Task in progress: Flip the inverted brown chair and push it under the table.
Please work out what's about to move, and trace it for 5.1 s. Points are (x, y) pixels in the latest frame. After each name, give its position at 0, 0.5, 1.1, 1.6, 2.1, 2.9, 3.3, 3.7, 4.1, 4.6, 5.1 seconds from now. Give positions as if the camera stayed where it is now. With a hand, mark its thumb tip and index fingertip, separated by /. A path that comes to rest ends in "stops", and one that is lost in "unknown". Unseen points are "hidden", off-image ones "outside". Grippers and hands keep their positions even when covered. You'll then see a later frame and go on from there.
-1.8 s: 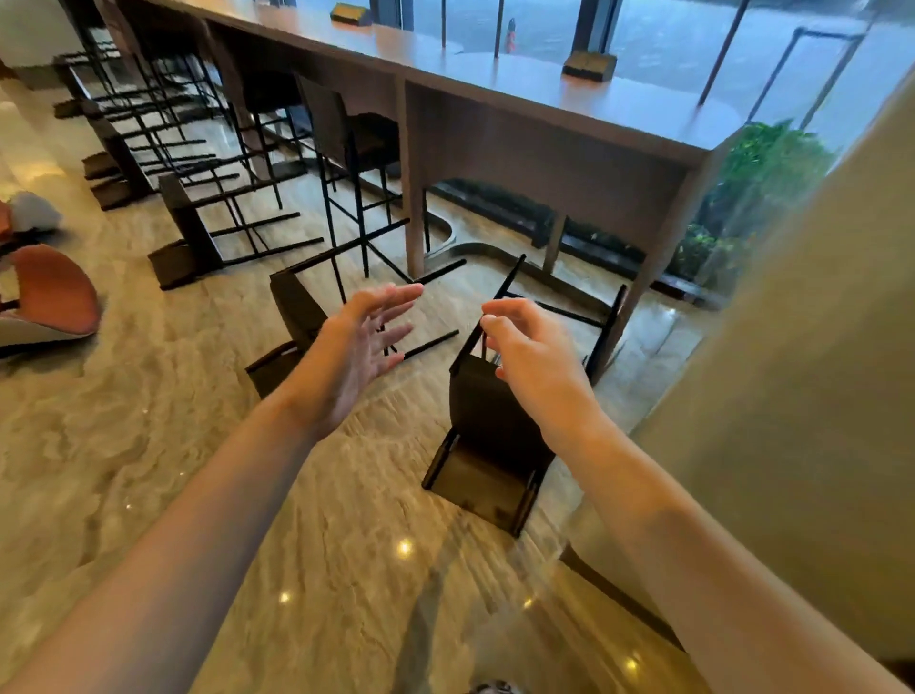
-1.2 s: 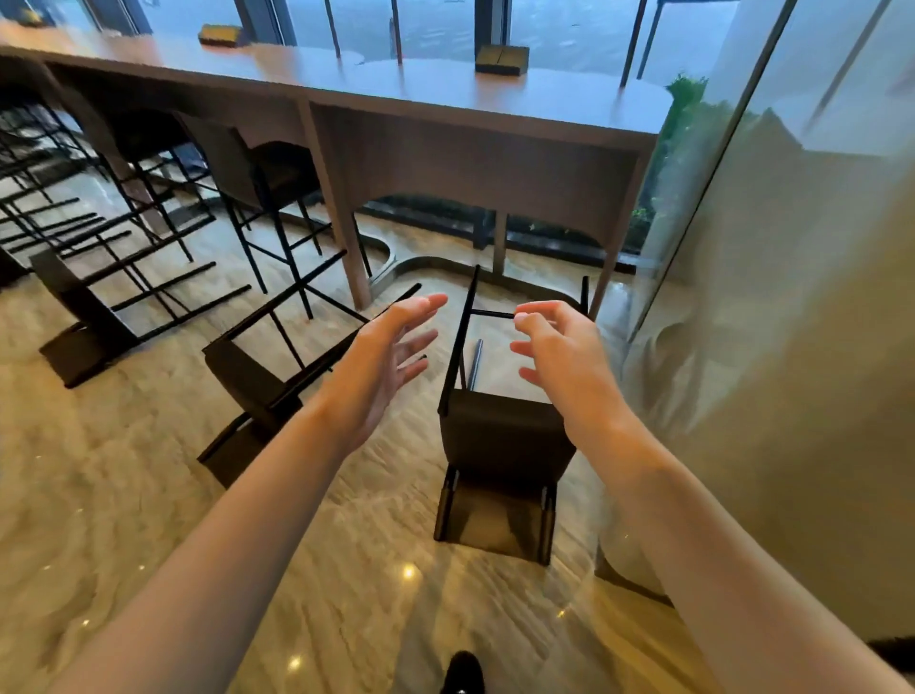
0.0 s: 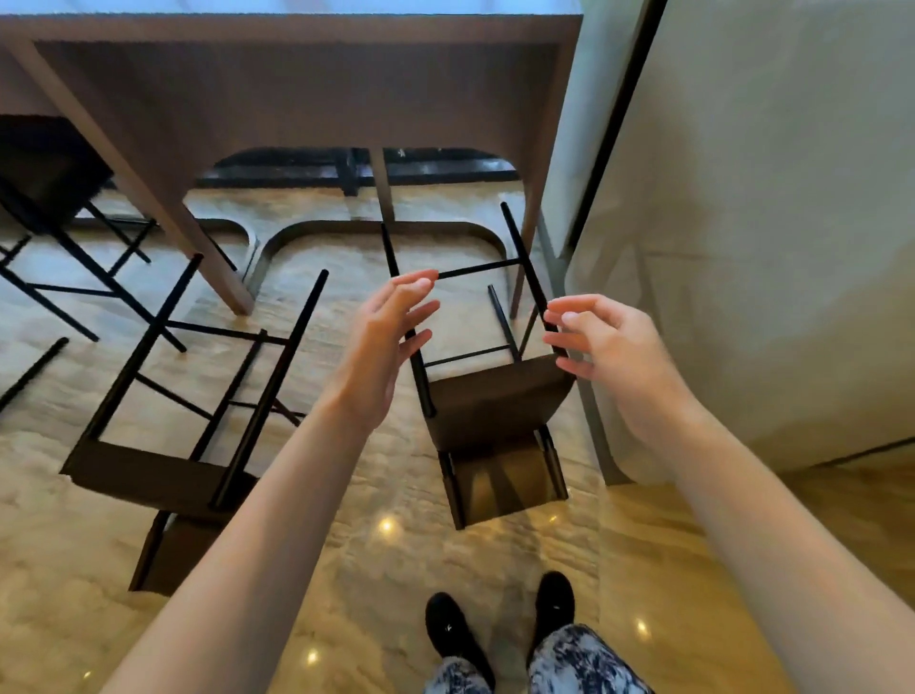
brown bar chair with black legs: (493, 401) (493, 401) (493, 401) (493, 401) (493, 401) (485, 410) (486, 405) (484, 402) (484, 398) (489, 388) (481, 343)
left hand: (433, 285)/(448, 270) (510, 250)/(508, 243) (521, 318)/(519, 316) (497, 401)/(500, 402) (489, 468)/(489, 468) (463, 495)/(446, 493) (461, 485)/(454, 489) (461, 485)/(457, 491) (461, 485)/(457, 489) (455, 476)/(443, 481) (443, 447)/(425, 455)
right hand: (573, 309)/(551, 302) (626, 280)/(614, 268) (624, 315)/(615, 310) (577, 399)/(570, 397) (549, 465)/(547, 457) (543, 467)/(557, 462) (544, 464)/(550, 469) (545, 466)/(551, 470) (546, 466)/(551, 469) (553, 454)/(562, 456) (565, 424)/(578, 426)

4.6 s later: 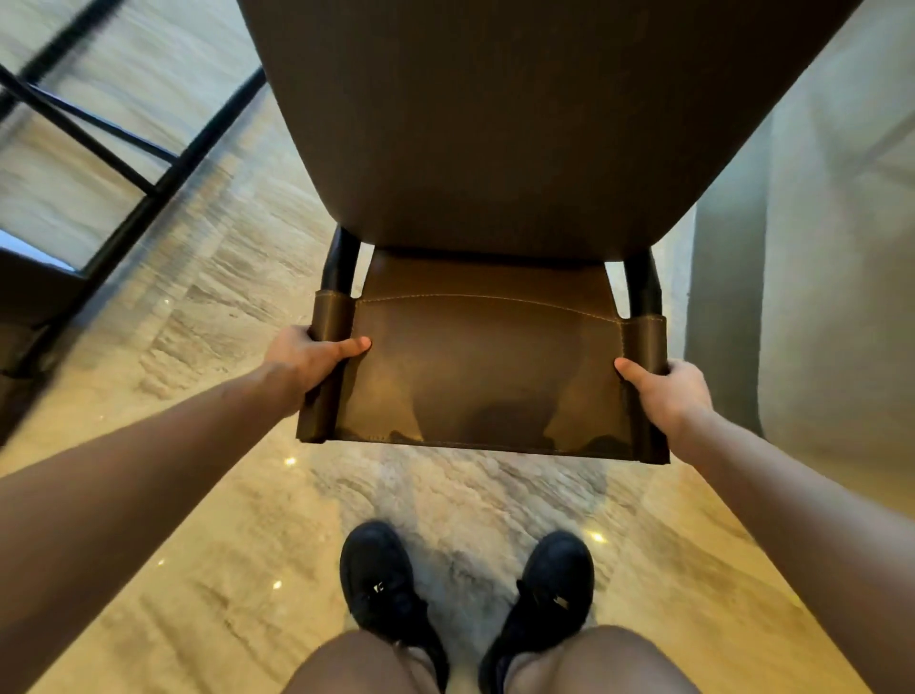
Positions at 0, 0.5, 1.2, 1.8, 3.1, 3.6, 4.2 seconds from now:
brown bar chair with black legs: (515, 157) outside outside hidden outside outside outside
left hand: (364, 336)/(344, 338) (206, 181)/(172, 213) unknown
right hand: (620, 355)/(636, 366) (800, 244)/(825, 279) unknown

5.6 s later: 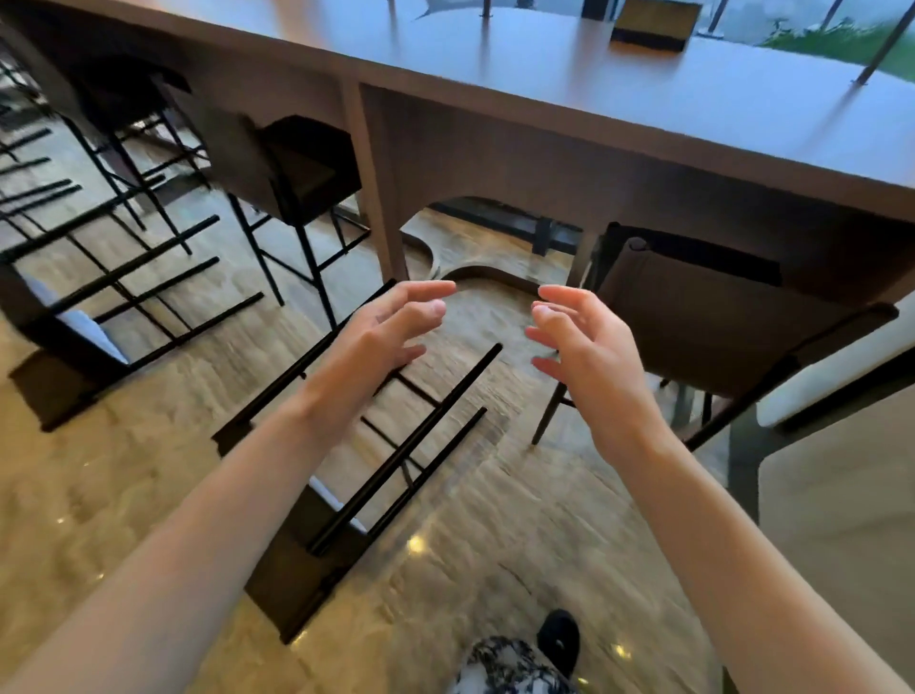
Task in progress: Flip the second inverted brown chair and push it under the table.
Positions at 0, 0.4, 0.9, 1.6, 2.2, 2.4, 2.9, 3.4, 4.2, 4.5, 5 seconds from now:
brown bar chair with black legs: (315, 515) (315, 515) (315, 515) (315, 515) (315, 515) (315, 515) (315, 515) (315, 515) (315, 515) (315, 515) (331, 490)
left hand: (427, 317)/(451, 295) (34, 437)/(116, 412) outside/(25, 329) outside outside outside outside outside (124, 546)/(130, 541) (174, 550)/(181, 546) (234, 538)/(232, 524)
right hand: (523, 307)/(520, 288) (204, 399)/(204, 378) (89, 323)/(97, 312) outside outside outside outside outside (139, 579)/(146, 567) (194, 586)/(209, 579) (284, 606)/(304, 619)

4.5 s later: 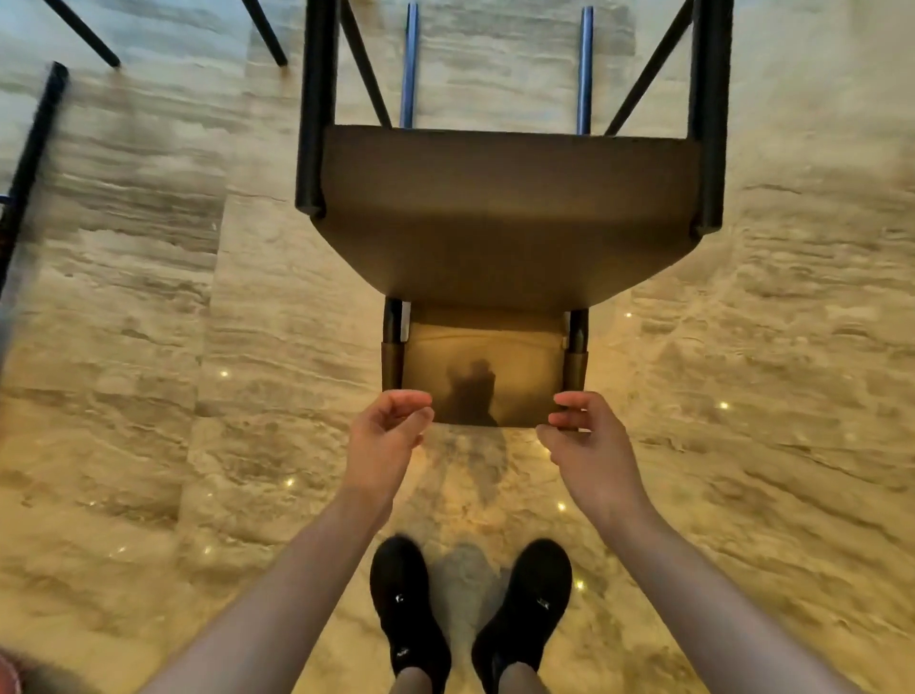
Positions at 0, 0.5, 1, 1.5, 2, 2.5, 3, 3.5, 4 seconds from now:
brown bar chair with black legs: (503, 215) (493, 230) (496, 214) (497, 200) (514, 125) outside outside outside outside
left hand: (428, 413)/(429, 401) (414, 379)/(390, 370) (405, 373)/(400, 370) (396, 368)/(388, 365) (361, 365)/(347, 375) (298, 362)/(267, 390) outside unknown
right hand: (539, 422)/(552, 396) (552, 394)/(584, 389) (563, 391)/(577, 396) (569, 392)/(584, 401) (642, 399)/(670, 413) (844, 395)/(864, 441) outside unknown

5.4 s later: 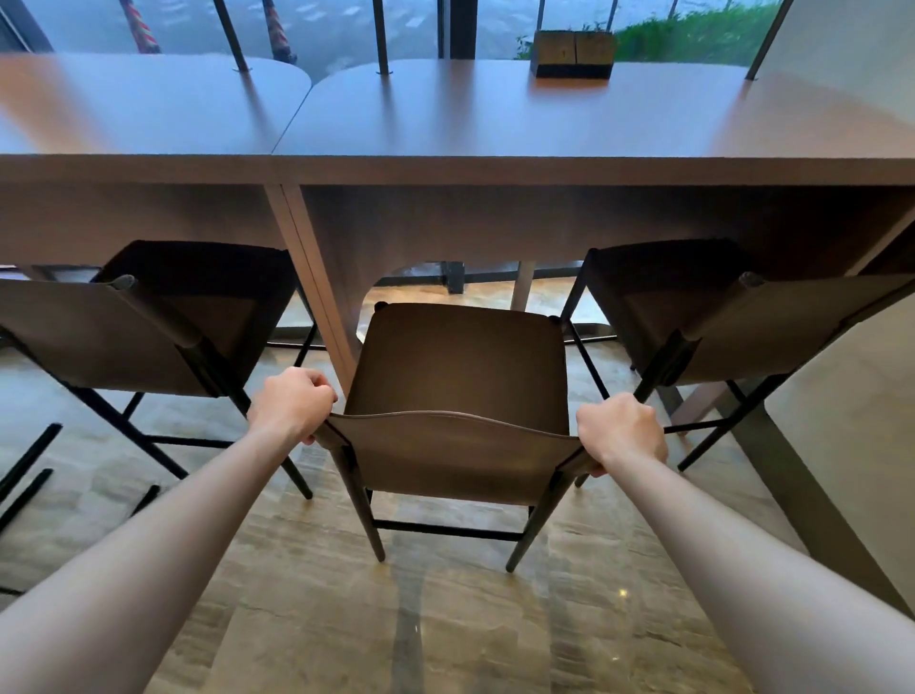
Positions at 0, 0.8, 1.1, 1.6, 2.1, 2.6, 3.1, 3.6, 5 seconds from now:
brown bar chair with black legs: (457, 393) (464, 377) (447, 368) (440, 349) (449, 341) (465, 292) (477, 253) (481, 232) (477, 248)
left hand: (316, 391)/(335, 399) (325, 401)/(323, 418) (343, 417)/(323, 433) (350, 430)/(333, 447) (351, 443)/(347, 455) unknown
right hand: (598, 419)/(596, 434) (590, 429)/(588, 448) (595, 439)/(585, 460) (559, 450)/(572, 475) (542, 448)/(554, 468) unknown

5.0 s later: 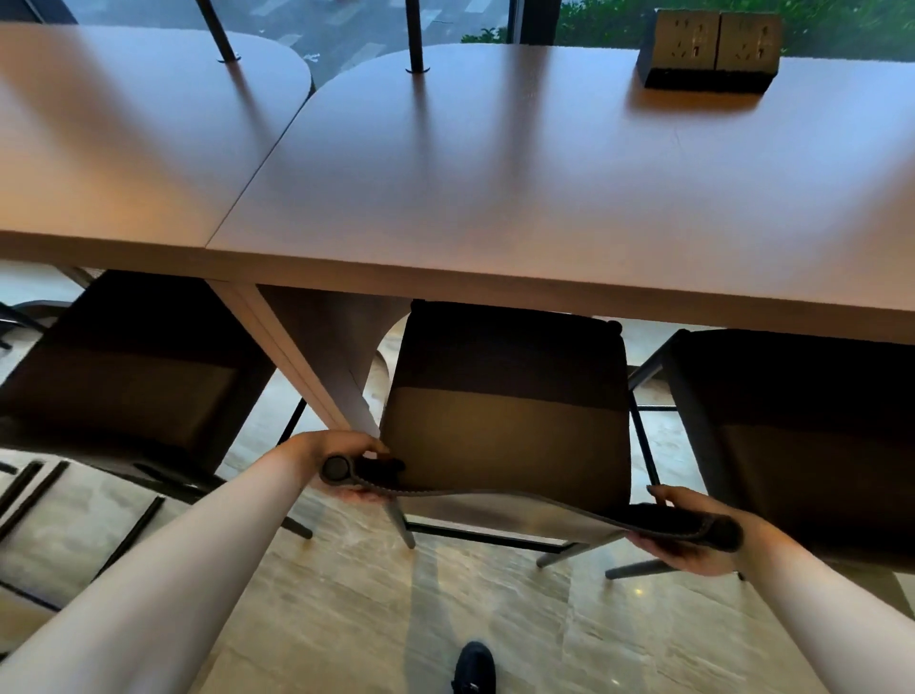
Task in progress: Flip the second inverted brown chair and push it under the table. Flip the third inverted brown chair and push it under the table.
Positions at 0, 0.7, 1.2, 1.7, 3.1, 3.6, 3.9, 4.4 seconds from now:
brown bar chair with black legs: (508, 415) (457, 475) (457, 475) hidden hidden hidden hidden hidden
left hand: (389, 461)/(385, 482) (68, 634)/(88, 622) outside outside outside outside outside outside
right hand: (641, 501)/(633, 532) (288, 620)/(274, 632) outside outside outside outside outside outside

